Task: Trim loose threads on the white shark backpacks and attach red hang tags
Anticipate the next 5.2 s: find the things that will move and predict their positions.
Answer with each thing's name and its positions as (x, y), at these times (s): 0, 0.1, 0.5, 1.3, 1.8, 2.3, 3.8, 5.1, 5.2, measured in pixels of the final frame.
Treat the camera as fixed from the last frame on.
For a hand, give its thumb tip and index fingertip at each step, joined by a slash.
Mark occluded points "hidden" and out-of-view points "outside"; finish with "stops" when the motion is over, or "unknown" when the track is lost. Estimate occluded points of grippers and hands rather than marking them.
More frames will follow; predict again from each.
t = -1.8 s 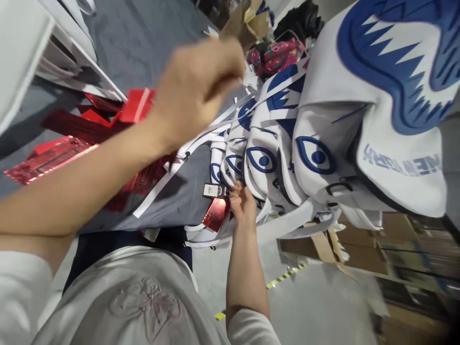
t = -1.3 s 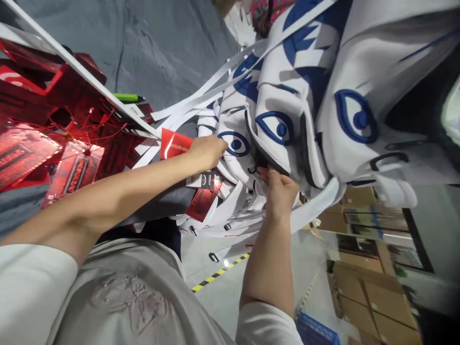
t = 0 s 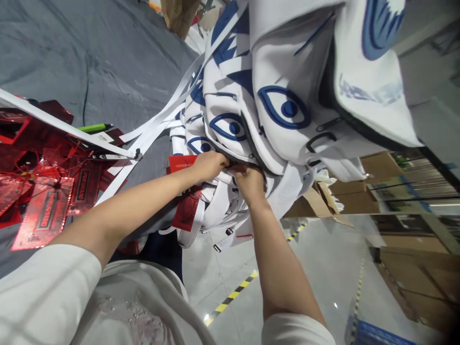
red hang tag with barcode card: (181, 165) (182, 166) (210, 170) (208, 178) (209, 181) (210, 182) (198, 163) (212, 183) (212, 184)
left hand: (223, 166)/(228, 167) (222, 167)/(225, 168) (218, 162)/(218, 165) (206, 169)/(204, 158) (194, 162)/(196, 157) (201, 162)/(204, 164) (233, 172)/(233, 173) (231, 170)/(229, 170) (231, 171)/(229, 171)

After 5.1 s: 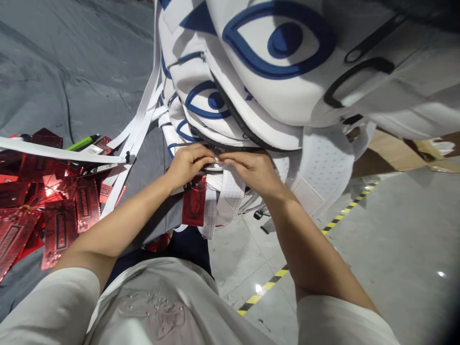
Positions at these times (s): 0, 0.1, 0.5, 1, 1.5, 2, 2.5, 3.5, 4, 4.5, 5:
red hang tag with barcode card: (197, 180) (197, 181) (195, 183) (171, 169) (171, 167) (173, 169) (174, 171) (182, 167) stops
left hand: (216, 160)/(216, 160) (216, 161)/(216, 161) (217, 161)/(215, 161) (216, 160)/(215, 161) (215, 161)/(219, 162) (215, 159)/(213, 160) (213, 162)/(216, 163) (210, 162)/(215, 160) (206, 162)/(214, 159) stops
right hand: (224, 161)/(214, 159) (224, 160)/(216, 161) (223, 161)/(220, 166) (226, 162)/(223, 167) (228, 161)/(222, 165) (224, 159)/(221, 164) (225, 159)/(219, 164) (220, 163)/(220, 163) (219, 162)/(224, 162) (217, 162)/(220, 167) (213, 163)/(218, 168)

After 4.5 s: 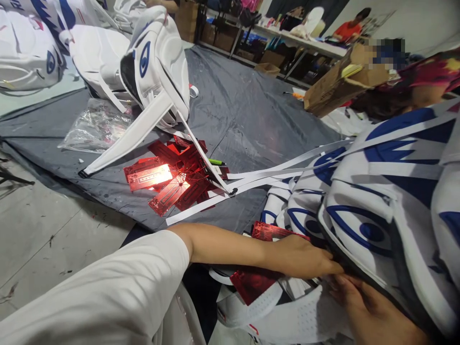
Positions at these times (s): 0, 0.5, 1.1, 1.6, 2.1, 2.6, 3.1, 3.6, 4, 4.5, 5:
red hang tag with barcode card: (269, 233) (269, 235) (281, 237) (281, 237) (281, 237) (281, 237) (281, 237) hidden hidden hidden hidden
red hang tag with barcode card: hidden hidden (186, 181) (225, 225) (245, 262) (294, 254) (322, 260) (329, 271) (346, 307) (352, 296) (355, 297)
white shark backpack: (377, 196) (377, 196) (377, 196) (377, 196) (377, 196) (425, 214) (404, 220) (386, 214) stops
left hand: (329, 266)/(335, 272) (327, 263)/(334, 271) (182, 179)/(176, 165) (206, 185)/(197, 158) (294, 242)/(299, 243) (394, 257)/(413, 268) (425, 291)/(426, 300) (447, 313)/(444, 314) (389, 298)/(386, 277) (415, 299)/(415, 303) (431, 308)/(426, 308)
right hand: (339, 277)/(334, 282) (333, 273)/(332, 282) (196, 190)/(193, 179) (244, 217)/(237, 218) (374, 298)/(350, 290) unknown

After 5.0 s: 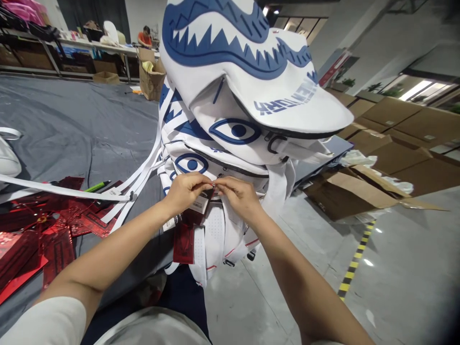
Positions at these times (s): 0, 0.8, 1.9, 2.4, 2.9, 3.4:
red hang tag with barcode card: (197, 208) (194, 209) (196, 210) (198, 209) (195, 213) (188, 219)
left hand: (212, 185)/(213, 186) (204, 188)/(205, 189) (199, 185)/(199, 189) (202, 189)/(199, 192) (201, 192)/(207, 193) (204, 189)/(205, 189)
right hand: (220, 185)/(210, 186) (218, 189)/(209, 192) (209, 189)/(204, 186) (211, 194)/(206, 190) (212, 191)/(209, 192) (212, 190)/(211, 192)

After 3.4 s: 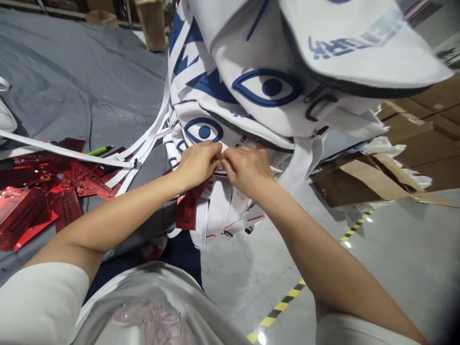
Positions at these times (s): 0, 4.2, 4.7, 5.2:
red hang tag with barcode card: (195, 190) (208, 188) stops
red hang tag with barcode card: hidden (46, 206) (73, 187) (138, 224)
left hand: (216, 159)/(216, 160) (60, 190)/(54, 188) (41, 172)/(40, 167) (137, 173)/(143, 167)

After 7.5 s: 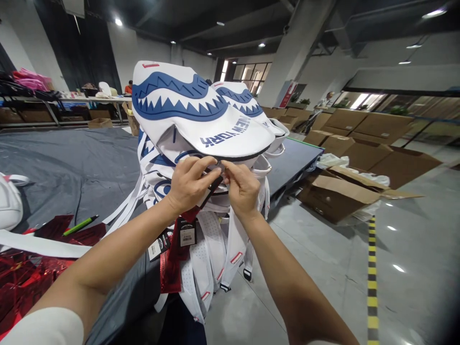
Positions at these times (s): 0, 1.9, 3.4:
red hang tag with barcode card: (195, 206) (213, 210) (217, 209)
right hand: (231, 171)/(222, 164) (225, 183)/(223, 188) (228, 179)/(231, 174)

